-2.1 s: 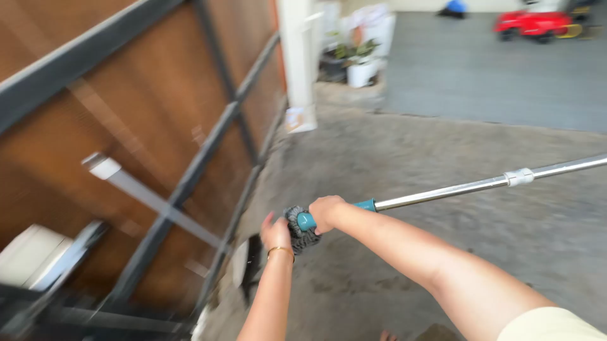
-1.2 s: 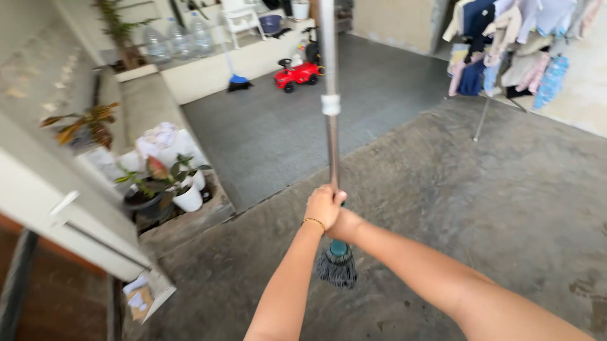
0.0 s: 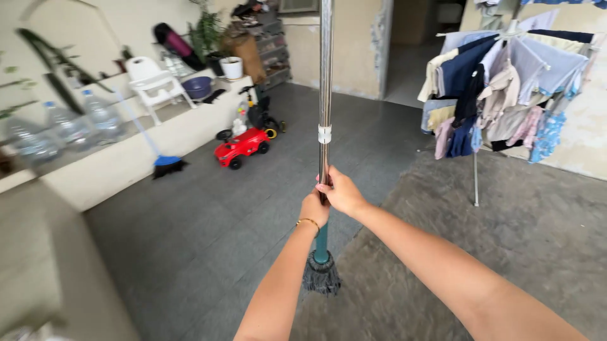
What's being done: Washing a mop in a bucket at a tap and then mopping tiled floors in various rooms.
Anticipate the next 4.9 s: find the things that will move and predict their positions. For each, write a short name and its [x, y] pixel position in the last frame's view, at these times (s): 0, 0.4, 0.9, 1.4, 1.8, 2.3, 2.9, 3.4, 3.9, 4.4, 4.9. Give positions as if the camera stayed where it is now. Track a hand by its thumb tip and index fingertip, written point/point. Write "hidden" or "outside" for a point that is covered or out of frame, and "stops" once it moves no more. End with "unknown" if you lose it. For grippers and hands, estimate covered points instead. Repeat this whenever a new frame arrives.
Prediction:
string mop with steel and teal handle: [324, 142] [337, 99] [334, 67] [356, 42] [377, 30] [397, 16] [430, 3] outside outside outside outside
left hand: [328, 197]/[324, 191] [335, 140]/[333, 140] [335, 97]/[334, 97] [351, 70]/[352, 70] [369, 57]/[370, 58] [391, 37]/[392, 38] [422, 24]/[422, 26] [435, 16]/[435, 17] [447, 9]/[446, 9] [450, 4]/[450, 3] outside
right hand: [318, 183]/[320, 176] [327, 127]/[330, 123] [329, 83]/[331, 80] [345, 55]/[348, 55] [365, 43]/[367, 44] [387, 26]/[389, 26] [419, 13]/[420, 14] [431, 4]/[433, 4] outside outside outside

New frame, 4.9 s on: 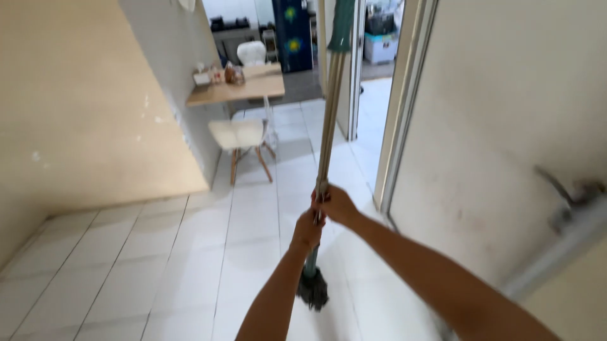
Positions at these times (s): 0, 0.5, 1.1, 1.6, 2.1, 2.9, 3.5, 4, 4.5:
string mop with steel and teal handle: [326, 156] [315, 99] [355, 57] [388, 43] [431, 35] [439, 14] [429, 3] [411, 5] [400, 12]
left hand: [325, 219]/[325, 214] [312, 137]/[310, 130] [353, 67]/[352, 68] [384, 50]/[383, 49] [417, 45]/[419, 43] [434, 23]/[435, 23] [426, 14]/[427, 10] [406, 14]/[408, 10] [401, 22]/[399, 23]
right hand: [315, 210]/[316, 205] [311, 126]/[311, 124] [348, 88]/[349, 90] [380, 68]/[381, 68] [416, 58]/[417, 57] [434, 27]/[435, 25] [426, 4]/[426, 4] [410, 4]/[410, 3] outside

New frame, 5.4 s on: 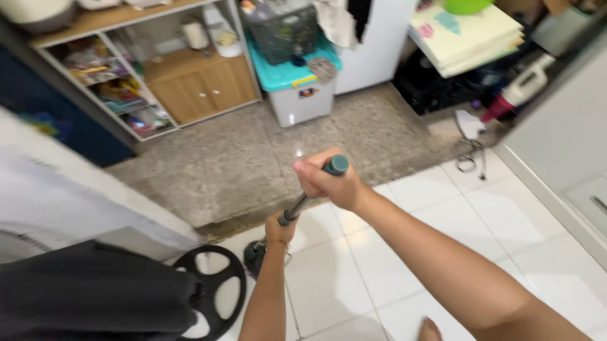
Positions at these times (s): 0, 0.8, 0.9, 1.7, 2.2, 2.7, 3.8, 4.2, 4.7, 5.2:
string mop with steel and teal handle: [290, 215] [597, 171] [594, 174] [388, 227] [378, 261] outside [489, 333] outside outside outside
left hand: [298, 212]/[292, 214] [580, 184]/[566, 183] [578, 186]/[567, 187] [381, 227]/[371, 227] [360, 254]/[354, 255] [564, 234]/[556, 233] [452, 302]/[439, 303] [368, 333]/[362, 335] outside outside
right hand: [298, 165]/[326, 189] outside outside [463, 189]/[480, 207] [456, 266]/[488, 273] outside outside outside outside outside

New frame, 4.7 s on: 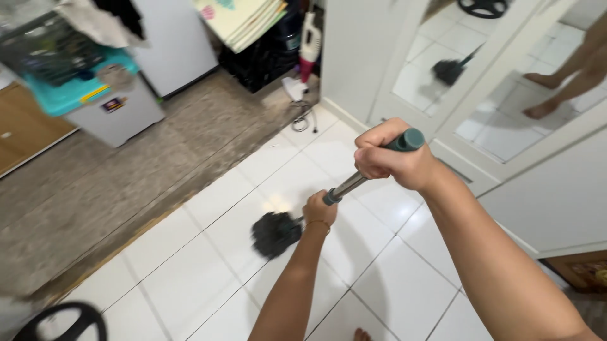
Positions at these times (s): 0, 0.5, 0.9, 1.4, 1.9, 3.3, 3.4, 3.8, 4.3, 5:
string mop with steel and teal handle: [332, 197] [403, 165] [329, 219] outside outside [438, 323] [402, 337] outside outside outside
left hand: [335, 197]/[326, 193] [408, 172]/[406, 167] [343, 208]/[341, 212] outside outside [418, 292]/[413, 291] [388, 296]/[383, 298] [358, 334]/outside [371, 314]/[365, 308] outside
right hand: [363, 156]/[398, 160] [414, 174]/[435, 172] [360, 191]/[395, 190] outside outside outside outside outside outside outside

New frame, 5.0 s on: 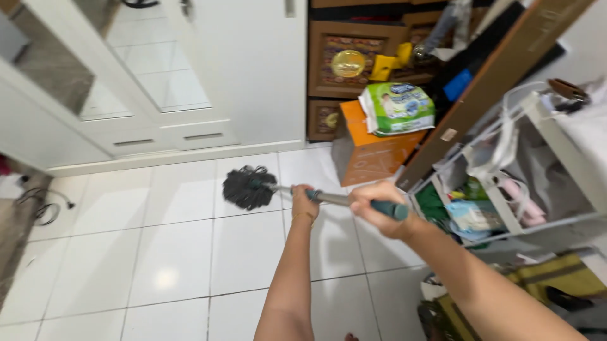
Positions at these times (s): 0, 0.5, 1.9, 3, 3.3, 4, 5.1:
string mop with steel and teal handle: [313, 195] [366, 177] [217, 211] [345, 242] [166, 279] [164, 333] outside
left hand: [318, 196]/[310, 188] [374, 187]/[366, 179] [237, 215]/[231, 210] [370, 238]/[362, 238] [218, 257]/[216, 257] [202, 299]/[197, 295] outside
right hand: [352, 207]/[374, 213] [441, 173]/[457, 191] [241, 197]/[258, 204] [349, 250]/[384, 260] [102, 285]/[150, 279] outside outside

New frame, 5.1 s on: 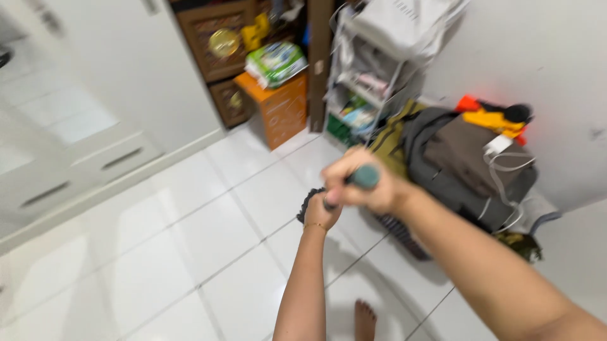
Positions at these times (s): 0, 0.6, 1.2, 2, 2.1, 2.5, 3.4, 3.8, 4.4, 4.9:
string mop with steel and teal handle: [330, 202] outside [339, 295] [436, 296] [401, 334] outside outside outside outside outside
left hand: [342, 197]/[335, 203] outside [320, 282]/[318, 282] [426, 271]/[420, 276] [396, 299]/[390, 302] outside outside [565, 314]/[557, 311] outside outside
right hand: [330, 199]/[352, 196] outside [426, 274]/[446, 274] [572, 317]/[600, 310] outside outside outside outside outside outside

